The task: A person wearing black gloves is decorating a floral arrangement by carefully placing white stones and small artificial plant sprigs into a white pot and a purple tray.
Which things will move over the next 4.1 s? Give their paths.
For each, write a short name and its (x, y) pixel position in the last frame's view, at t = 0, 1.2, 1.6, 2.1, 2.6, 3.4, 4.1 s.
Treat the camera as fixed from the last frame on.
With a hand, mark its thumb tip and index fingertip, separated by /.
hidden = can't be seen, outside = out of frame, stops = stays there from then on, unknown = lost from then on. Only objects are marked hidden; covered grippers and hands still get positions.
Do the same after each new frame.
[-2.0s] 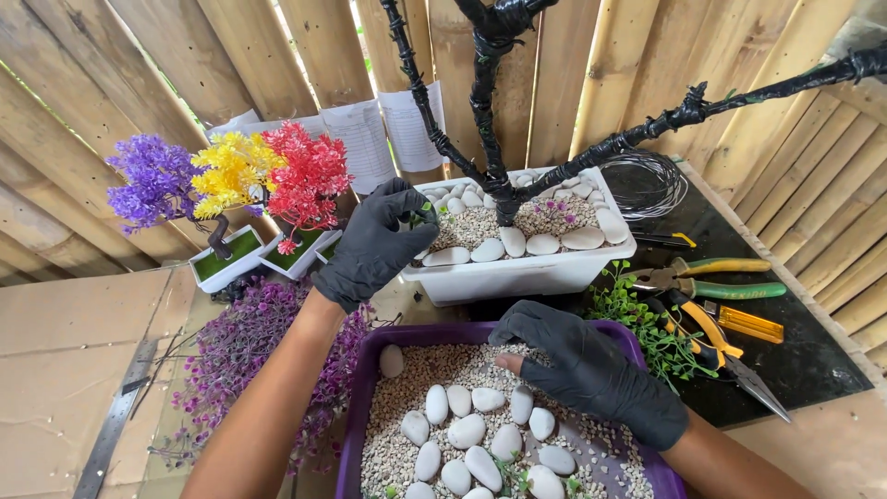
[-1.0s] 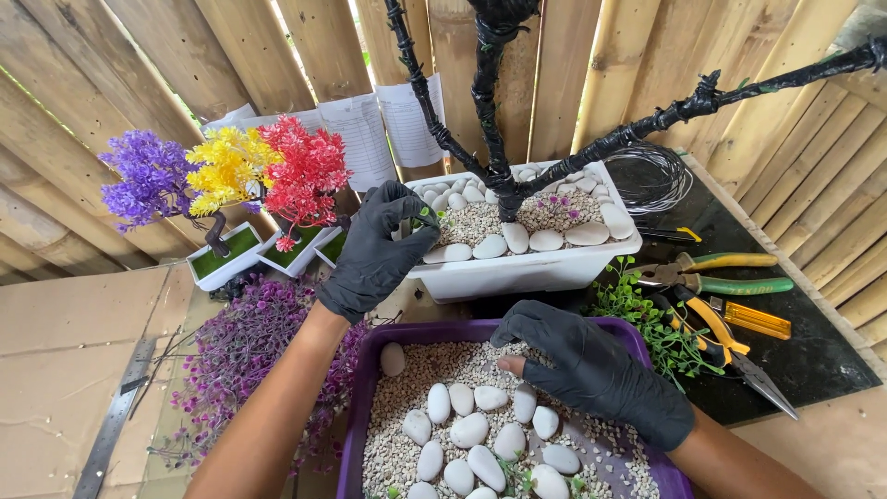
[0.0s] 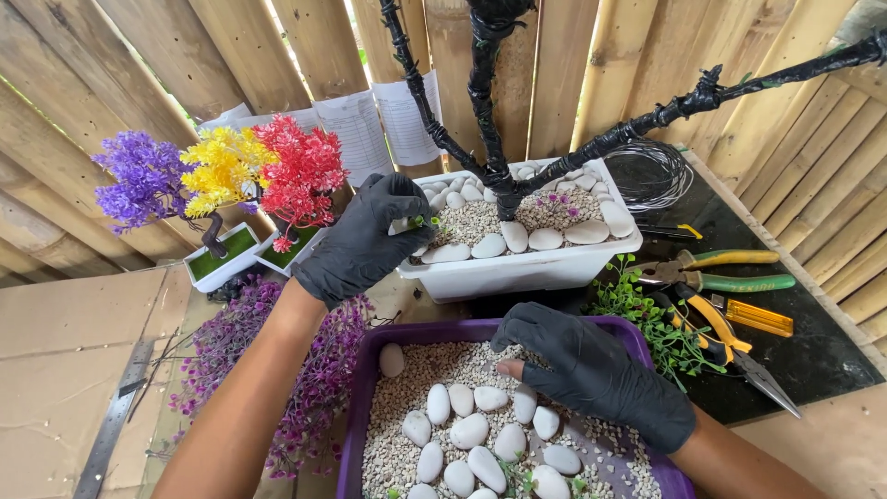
right hand: (498, 366)/(494, 344) (500, 368)/(497, 352) (500, 366)/(497, 353) (500, 368)/(497, 352) (501, 371)/(499, 356) stops

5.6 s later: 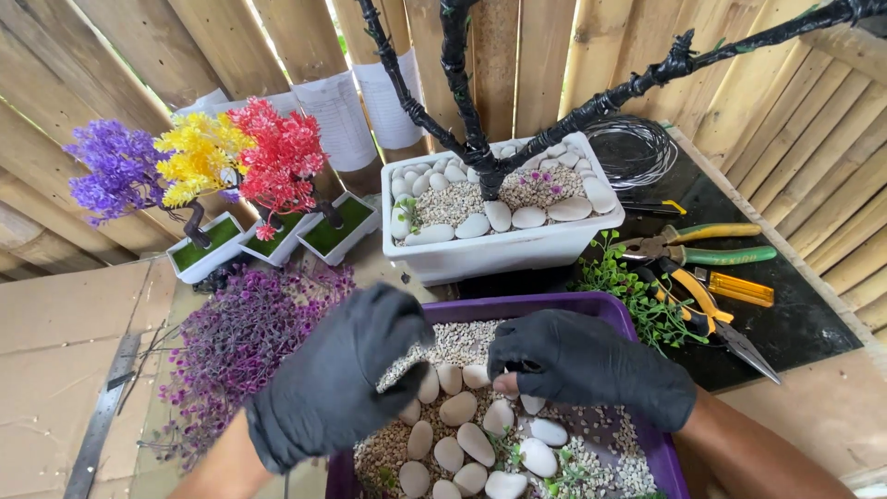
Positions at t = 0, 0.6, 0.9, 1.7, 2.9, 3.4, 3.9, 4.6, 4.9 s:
small green plant sprig: (506, 450) (492, 416) (492, 361) (598, 214) (599, 163) (593, 165) stops
left hand: (424, 363)/(427, 347) (480, 412)/(481, 411) (498, 366)/(497, 349) (499, 282)/(491, 291) (398, 209)/(397, 216) (398, 202)/(398, 200) (394, 198)/(390, 182) stops
right hand: (491, 385)/(508, 385) (491, 396)/(509, 398) (505, 333)/(513, 350) (587, 228)/(587, 222) (597, 173)/(605, 140) (598, 180)/(604, 144) (587, 185)/(594, 150) (586, 184)/(602, 144) (588, 183)/(606, 147)

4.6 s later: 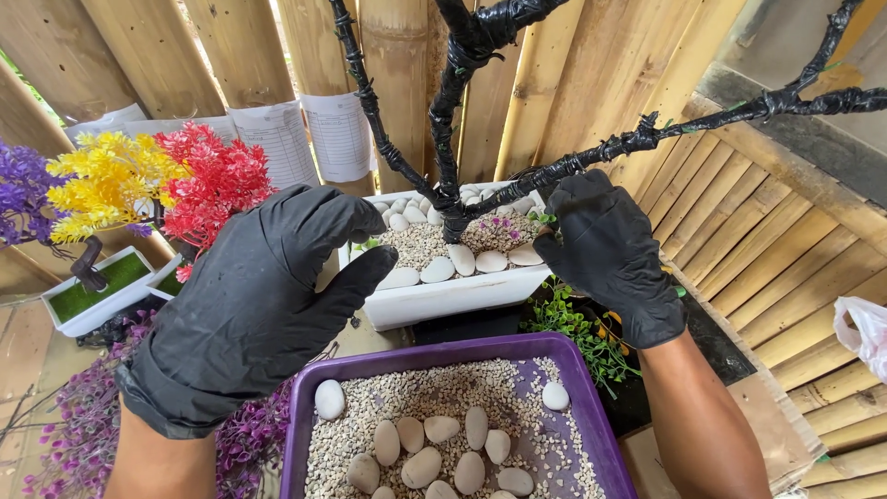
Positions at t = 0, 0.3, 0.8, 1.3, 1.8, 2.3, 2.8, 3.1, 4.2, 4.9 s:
left hand: (385, 253)/(378, 235) (387, 252)/(379, 231) (385, 250)/(375, 236) (381, 251)/(368, 230) (388, 253)/(375, 239) (386, 256)/(367, 244) (388, 260)/(376, 243) (388, 263)/(371, 244) (397, 267)/(381, 245) (395, 270)/(380, 244)
right hand: (542, 234)/(556, 198) (543, 233)/(559, 201) (547, 227)/(552, 206) (547, 232)/(555, 221) (544, 222)/(542, 206) (552, 233)/(546, 216) (544, 225)/(541, 206) (543, 222)/(542, 200) (543, 236)/(540, 217) (541, 230)/(561, 220)

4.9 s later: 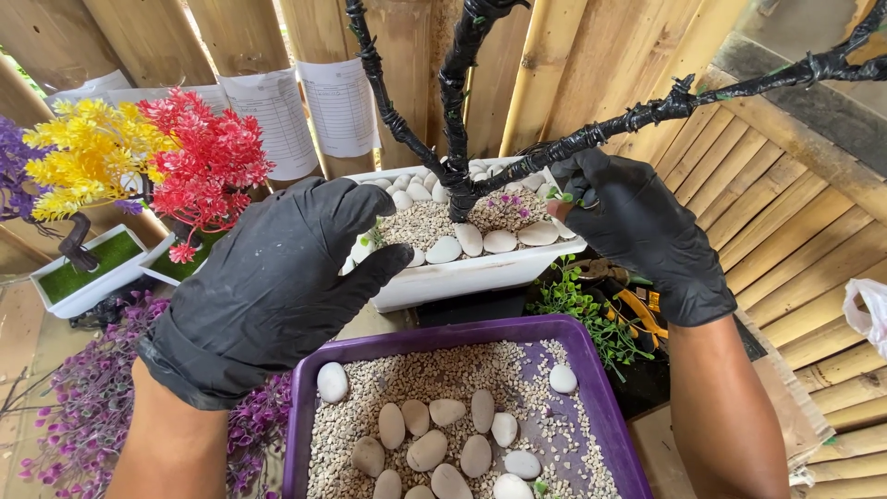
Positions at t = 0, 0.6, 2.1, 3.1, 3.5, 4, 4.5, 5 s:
small green plant sprig: (561, 197) (564, 193) (570, 200) (536, 194) (540, 197) (539, 203) stops
left hand: (399, 250)/(383, 222) (401, 251)/(381, 224) (404, 251)/(387, 223) (381, 236)/(370, 200) (379, 235)/(365, 205) (383, 237)/(361, 206) (381, 239)/(352, 218) (385, 241)/(352, 221)
right hand: (551, 209)/(573, 198) (555, 205)/(566, 175) (576, 213)/(582, 208) (551, 204)/(569, 192) (549, 208)/(553, 193) (549, 219)/(545, 180) (550, 200)/(558, 189) (552, 207)/(555, 208)

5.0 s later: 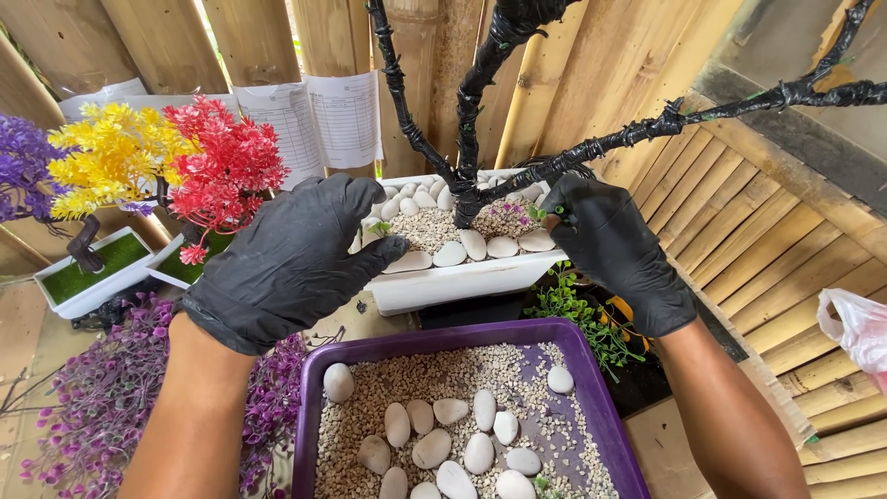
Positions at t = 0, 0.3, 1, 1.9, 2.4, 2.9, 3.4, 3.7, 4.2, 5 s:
green sprig with purple bud: hidden hidden hidden hidden hidden hidden outside outside outside (408, 487)
round-leaf green sprig: (545, 487) (545, 487) (545, 487) (545, 487) (545, 487) (545, 487) (545, 487) (545, 487) (555, 433) (535, 378)
left hand: (401, 244)/(369, 224) (402, 245)/(372, 224) (401, 243)/(373, 223) (402, 246)/(373, 230) (403, 247)/(376, 230) (402, 246)/(370, 230) (415, 295)/(390, 292) (394, 482)/(387, 484) outside (378, 494)/(404, 467)
right hand: (551, 217)/(554, 217) (549, 218)/(549, 215) (546, 212)/(541, 190) (551, 216)/(547, 205) (548, 207)/(557, 195) (557, 200)/(572, 186) (540, 475)/(526, 448) outside/(526, 463) (586, 452)/(559, 411) (590, 396)/(542, 370)

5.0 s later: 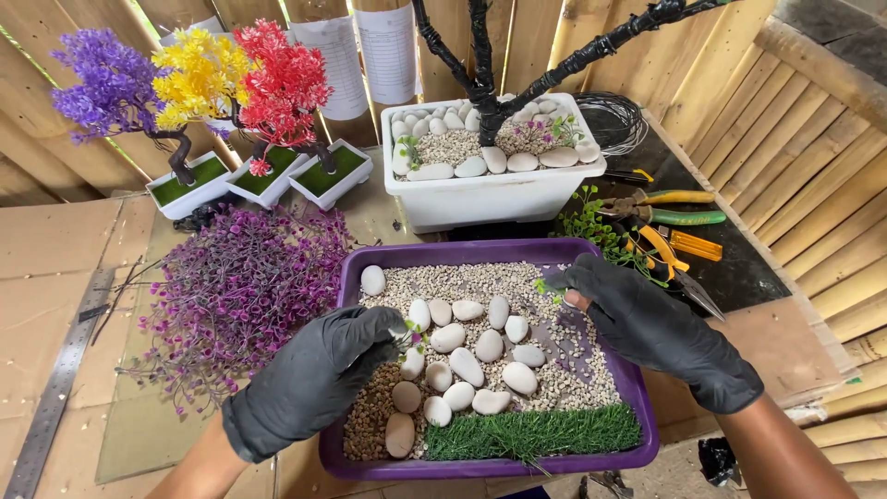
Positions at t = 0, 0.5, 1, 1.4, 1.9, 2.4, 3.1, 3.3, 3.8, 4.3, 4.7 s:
green sprig with purple bud: (413, 337) (437, 312) (434, 258) (428, 266) (425, 219) (414, 89) (420, 107) (421, 109) (423, 109) (431, 117) (434, 118)
round-leaf green sprig: (549, 290) (490, 296) (446, 265) (438, 265) (439, 233) (574, 142) (596, 140) (589, 144) (593, 145) (592, 141) (591, 136)
left hand: (391, 345)/(407, 312) (412, 300)/(417, 307) (426, 249)/(428, 250) (429, 257)/(427, 257) (434, 235)/(433, 226) (416, 98)/(414, 108) (413, 111)/(416, 114) (415, 117)/(420, 113) (417, 116)/(419, 116) (423, 125)/(428, 117) (426, 127)/(427, 116)
right hand: (598, 303)/(551, 275) (504, 291)/(510, 289) (456, 248)/(456, 260) (444, 250)/(456, 254) (447, 213)/(465, 231) (588, 142)/(591, 142) (612, 139)/(617, 123) (605, 149)/(609, 118) (609, 146)/(613, 118) (609, 149)/(615, 112) (610, 140)/(612, 128)

